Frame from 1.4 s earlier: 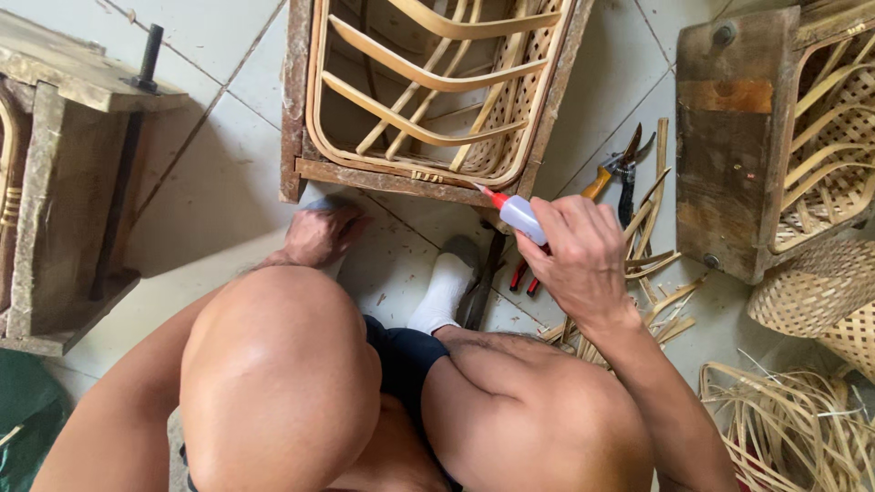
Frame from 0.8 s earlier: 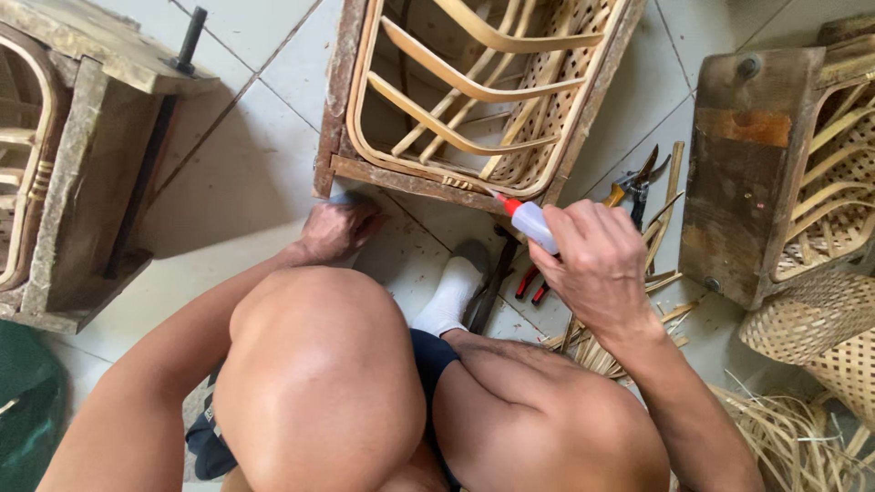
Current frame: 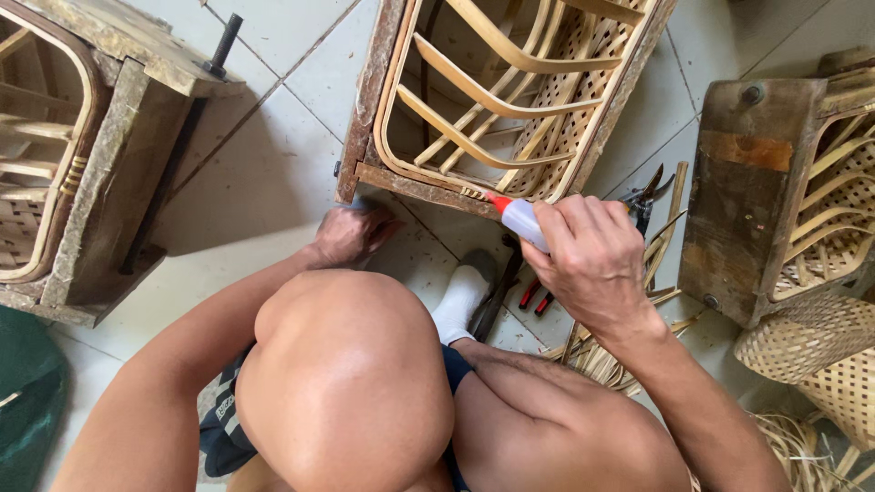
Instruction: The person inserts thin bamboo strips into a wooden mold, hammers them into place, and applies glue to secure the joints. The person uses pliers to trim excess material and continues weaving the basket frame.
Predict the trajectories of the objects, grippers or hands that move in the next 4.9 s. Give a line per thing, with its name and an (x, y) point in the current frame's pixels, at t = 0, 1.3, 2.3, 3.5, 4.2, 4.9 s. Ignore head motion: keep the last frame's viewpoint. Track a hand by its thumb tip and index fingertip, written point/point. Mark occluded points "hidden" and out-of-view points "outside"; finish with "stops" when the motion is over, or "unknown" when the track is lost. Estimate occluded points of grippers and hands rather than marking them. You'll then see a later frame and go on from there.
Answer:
small glue bottle with red nozzle: (521, 220) (456, 196) (416, 88) (426, 57) (434, 15) outside
left hand: (395, 228)/(390, 223) (395, 229)/(390, 225) (401, 230)/(386, 235) (401, 234)/(387, 239) (402, 233)/(383, 240) (401, 235)/(375, 243)
right hand: (528, 238)/(539, 210) (473, 218)/(474, 185) (435, 73)/(415, 57) (435, 34)/(424, 18) outside outside

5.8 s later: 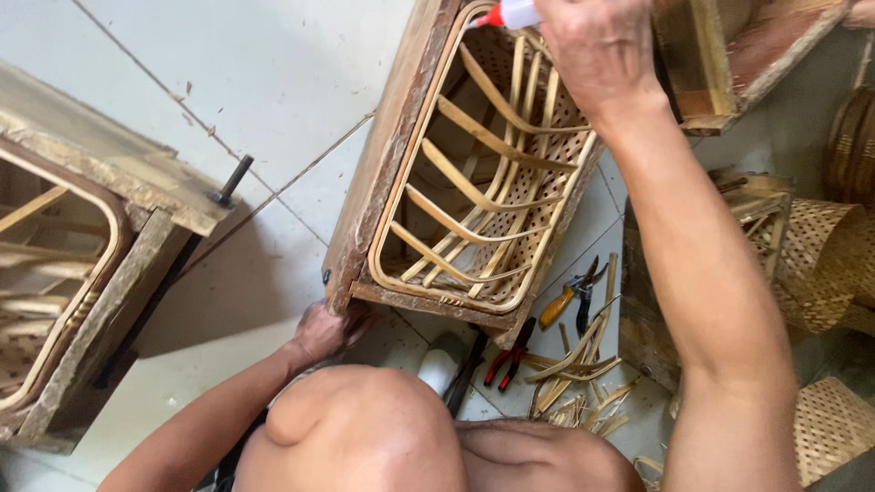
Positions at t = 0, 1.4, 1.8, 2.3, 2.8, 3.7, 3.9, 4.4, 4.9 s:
small glue bottle with red nozzle: (518, 11) (603, 78) (642, 96) (649, 114) (623, 204) (573, 264) (567, 258) (552, 289) (538, 297)
left hand: (369, 321)/(365, 313) (361, 320)/(365, 304) (354, 321)/(359, 305) (353, 318)/(358, 304) (347, 314)/(350, 302) (350, 314)/(350, 304) (352, 314)/(351, 305) stops
right hand: (551, 5)/(545, 3) (610, 97)/(626, 63) (641, 108)/(663, 81) (645, 137)/(670, 106) (647, 207)/(619, 191) (592, 264)/(565, 255) (586, 261)/(563, 251) (568, 290)/(546, 280) (553, 298)/(532, 294)

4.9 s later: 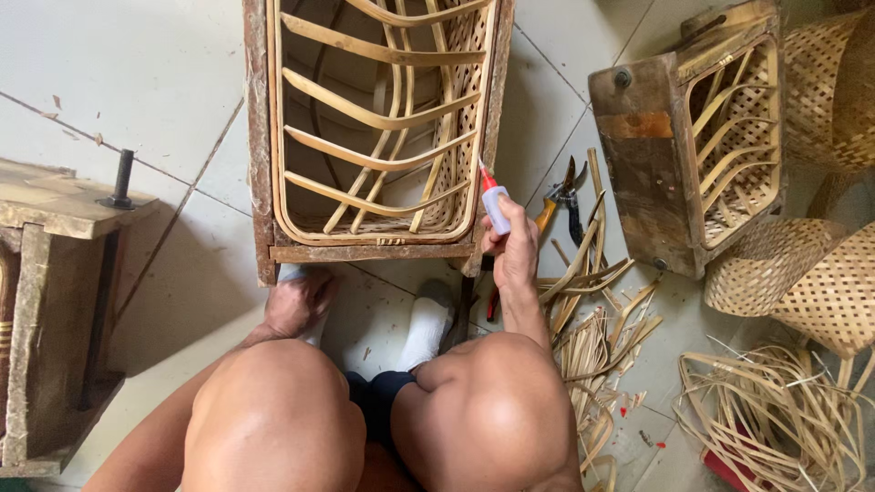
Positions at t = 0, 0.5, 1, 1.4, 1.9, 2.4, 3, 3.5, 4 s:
small glue bottle with red nozzle: (496, 206) (493, 238) (494, 241) (669, 235) (803, 210) (680, 134) (589, 129) (551, 139) (536, 134)
wooden mold with bamboo basket frame: (380, 89) (380, 89) (380, 89) (380, 89) (380, 89) (380, 89) (413, 66) (424, 107) (427, 107)
left hand: (334, 282)/(331, 276) (334, 281)/(330, 278) (336, 280)/(330, 276) (322, 275)/(318, 267) (284, 284)/(279, 268) (257, 274)/(247, 244) (265, 242)/(248, 197) (252, 203)/(236, 177) (249, 206)/(235, 177)
right hand: (509, 201)/(492, 206) (506, 234)/(485, 231) (507, 236)/(491, 240) (673, 259)/(645, 222) (805, 241)/(791, 200) (676, 144)/(705, 119) (599, 128)/(600, 112) (569, 128)/(560, 123) (551, 123)/(548, 120)

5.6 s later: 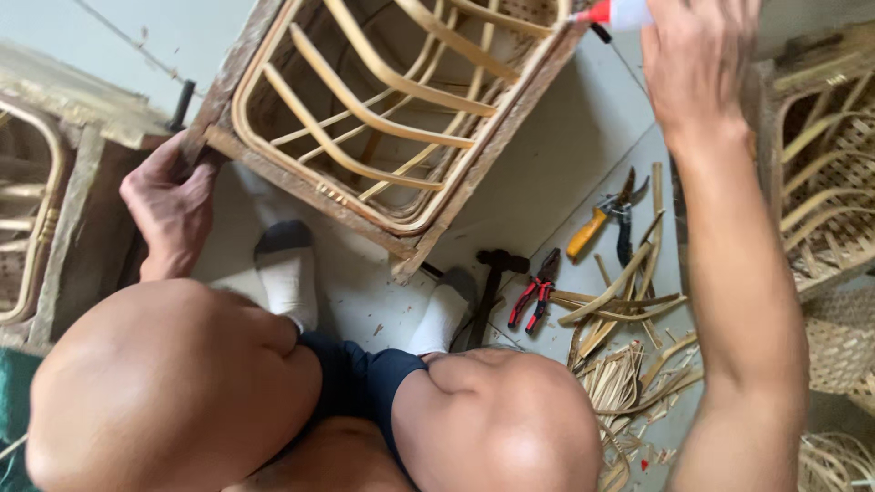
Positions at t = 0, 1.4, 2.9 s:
small glue bottle with red nozzle: (625, 12) (391, 248) (479, 196)
wooden mold with bamboo basket frame: (403, 79) (287, 116) (411, 120)
left hand: (212, 158)/(204, 131) (195, 164)/(178, 137) (149, 168)/(153, 142)
right hand: (643, 44)/(636, 17) (378, 258)/(402, 245) (468, 226)/(486, 201)

